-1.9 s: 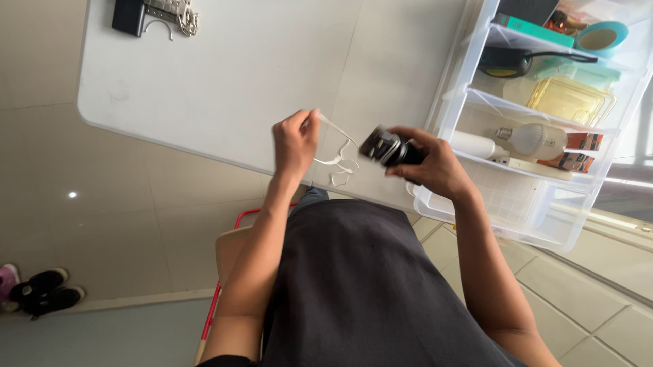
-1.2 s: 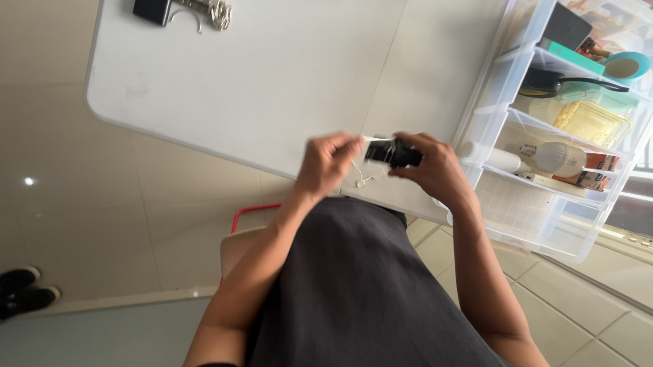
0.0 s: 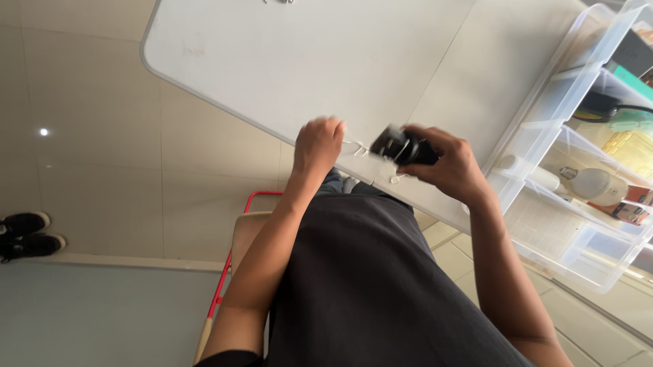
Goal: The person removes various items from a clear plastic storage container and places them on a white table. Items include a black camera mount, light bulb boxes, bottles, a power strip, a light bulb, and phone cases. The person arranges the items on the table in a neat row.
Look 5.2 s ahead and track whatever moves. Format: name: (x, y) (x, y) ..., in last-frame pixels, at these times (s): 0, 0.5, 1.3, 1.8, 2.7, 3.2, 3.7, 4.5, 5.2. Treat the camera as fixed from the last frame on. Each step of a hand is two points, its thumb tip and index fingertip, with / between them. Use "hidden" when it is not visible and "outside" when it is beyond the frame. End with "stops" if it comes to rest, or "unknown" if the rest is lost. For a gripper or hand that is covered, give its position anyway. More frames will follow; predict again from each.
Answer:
black camera mount: (402, 148) (434, 154) (452, 141) (469, 163) (460, 178) (417, 128) (345, 68) (327, 61) (337, 69)
white cord: (357, 147) (418, 181) (448, 178) (476, 175) (455, 188) (417, 153) (341, 73) (328, 59) (331, 73)
left hand: (345, 123)/(336, 133) (426, 161)/(420, 127) (440, 165)/(426, 160) (455, 189)/(444, 182) (439, 196)/(446, 181) (396, 147)/(406, 131) (331, 91)/(339, 71) (315, 79)/(326, 60) (322, 86)/(326, 66)
right hand: (399, 171)/(403, 126) (429, 182)/(438, 134) (467, 203)/(463, 203) (472, 199)/(479, 179) (460, 203)/(463, 191) (425, 159)/(429, 149) (343, 77)/(349, 71) (331, 67)/(329, 53) (334, 84)/(334, 74)

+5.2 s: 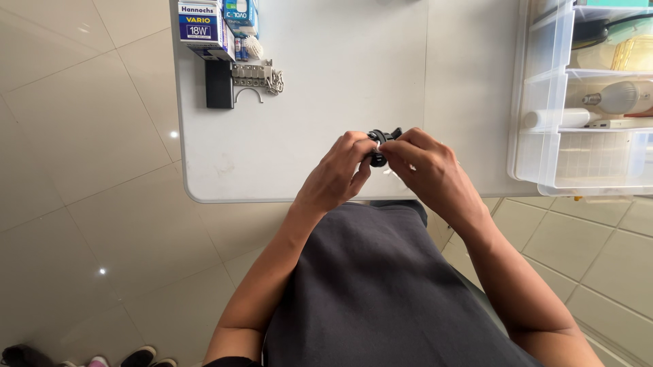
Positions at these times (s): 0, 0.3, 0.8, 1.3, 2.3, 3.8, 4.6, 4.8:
black camera mount: (380, 142) (381, 138) (384, 141) (373, 145) (370, 144) (366, 162) (425, 165) (437, 170)
white cord: (380, 149) (379, 140) (381, 157) (388, 139) (372, 157) (384, 150) (441, 159) (452, 160)
left hand: (371, 160)/(371, 145) (375, 160)/(380, 141) (363, 154)/(371, 135) (365, 158)/(369, 144) (358, 154)/(357, 140) (376, 174)/(364, 138) (429, 203)/(429, 189) (441, 203)/(449, 200)
right hand: (386, 157)/(382, 149) (381, 158)/(384, 146) (365, 190)/(379, 162) (399, 155)/(404, 142) (373, 167)/(384, 159) (388, 157)/(387, 149) (438, 178)/(439, 176) (452, 184)/(455, 182)

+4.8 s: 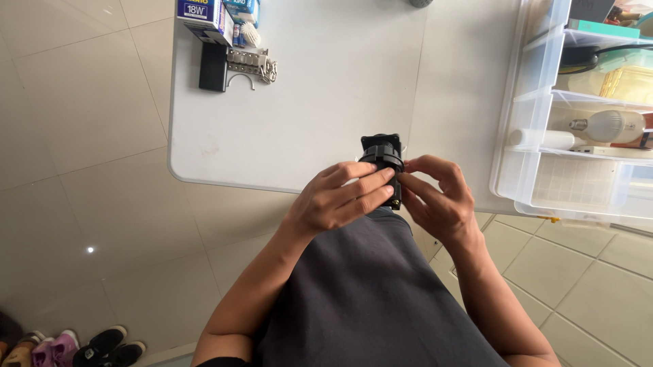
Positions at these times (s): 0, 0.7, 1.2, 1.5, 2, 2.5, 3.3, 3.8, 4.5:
black camera mount: (383, 159) (402, 156) (392, 139) (367, 125) (393, 172) (365, 128) (367, 152) (373, 149) (360, 120)
white cord: (402, 153) (411, 183) (381, 166) (366, 160) (389, 139) (356, 142) (361, 147) (357, 155) (358, 146)
left hand: (385, 193)/(389, 190) (396, 186)/(379, 173) (371, 161)/(365, 142) (342, 134)/(344, 124) (375, 159)/(371, 135) (344, 123)/(343, 121) (359, 138)/(354, 139) (356, 138)/(363, 141) (342, 117)/(351, 116)
right hand: (401, 178)/(400, 175) (422, 195)/(429, 167) (373, 187)/(380, 167) (384, 176)/(379, 173) (399, 124)/(402, 127) (362, 163)/(366, 160) (380, 136)/(383, 137) (375, 152)/(373, 161) (370, 168)/(366, 170)

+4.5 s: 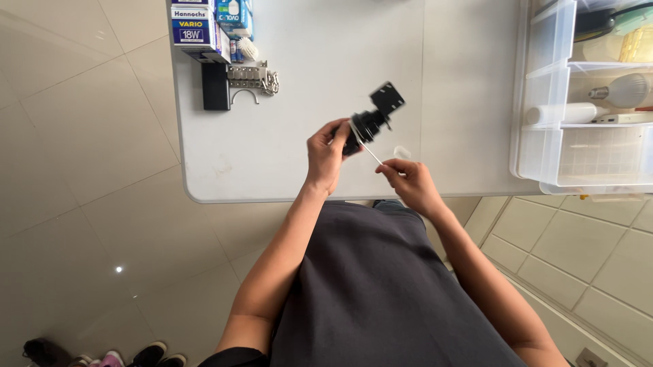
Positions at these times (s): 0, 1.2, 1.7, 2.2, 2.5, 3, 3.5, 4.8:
black camera mount: (367, 124) (417, 177) (405, 129) (450, 163) (416, 128) (350, 129) (274, 141) (201, 93)
white cord: (367, 149) (403, 164) (401, 146) (432, 156) (415, 141) (346, 148) (272, 157) hidden
left hand: (348, 124)/(357, 121) (402, 161)/(397, 161) (388, 133)/(392, 133) (444, 154)/(432, 155) (403, 136)/(401, 136) (328, 134)/(347, 141) (251, 143)/(270, 151) (191, 120)/(182, 102)
right hand: (383, 170)/(379, 172) (417, 130)/(416, 129) (431, 159)/(427, 162) (443, 132)/(446, 130) (443, 152)/(442, 151) (362, 147)/(364, 155) (268, 156)/(280, 134) (192, 111)/(205, 95)

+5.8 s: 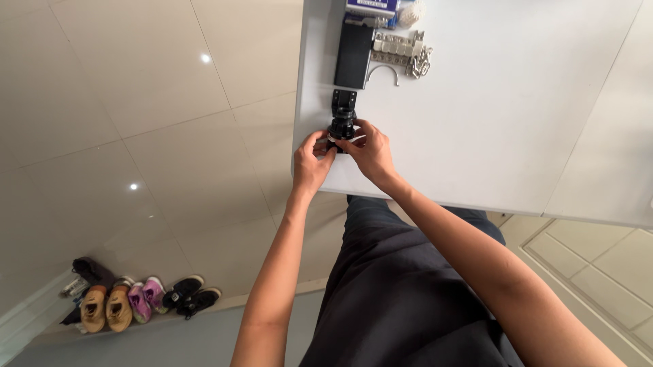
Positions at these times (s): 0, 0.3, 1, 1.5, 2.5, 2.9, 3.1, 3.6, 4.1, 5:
black camera mount: (343, 120) (338, 123) (335, 138) (380, 154) stops
white cord: (338, 140) (335, 139) (332, 152) (375, 167) stops
left hand: (335, 148)/(329, 132) (332, 153)/(320, 134) (349, 169)/(322, 155) (473, 200)/(457, 187) outside outside outside outside outside outside
right hand: (339, 141)/(352, 124) (348, 153)/(362, 130) (449, 195)/(451, 181) (569, 223)/(562, 207) outside outside outside outside outside outside

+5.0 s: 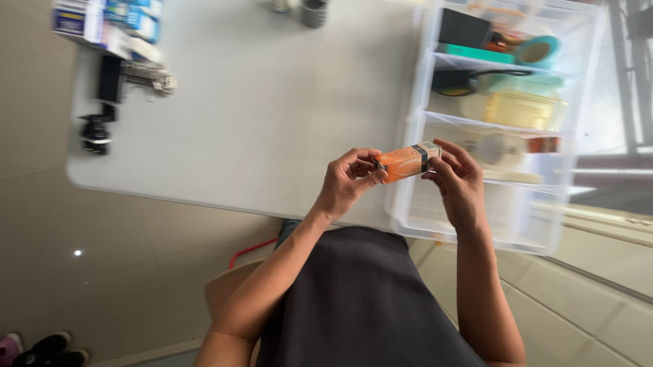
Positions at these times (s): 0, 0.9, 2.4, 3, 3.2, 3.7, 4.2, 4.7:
small orange box: (407, 161) (242, 155) outside outside outside outside outside outside
left hand: (385, 175)/(382, 157) (201, 181)/(194, 166) (152, 150)/(137, 134) (152, 150)/(137, 134) (153, 150)/(137, 135) (152, 149)/(136, 133) (151, 149)/(135, 135) (186, 143)/(168, 128)
right hand: (436, 160)/(435, 140) (203, 154)/(228, 137) outside outside outside outside (135, 29)/(149, 18) (240, 106)/(253, 95)

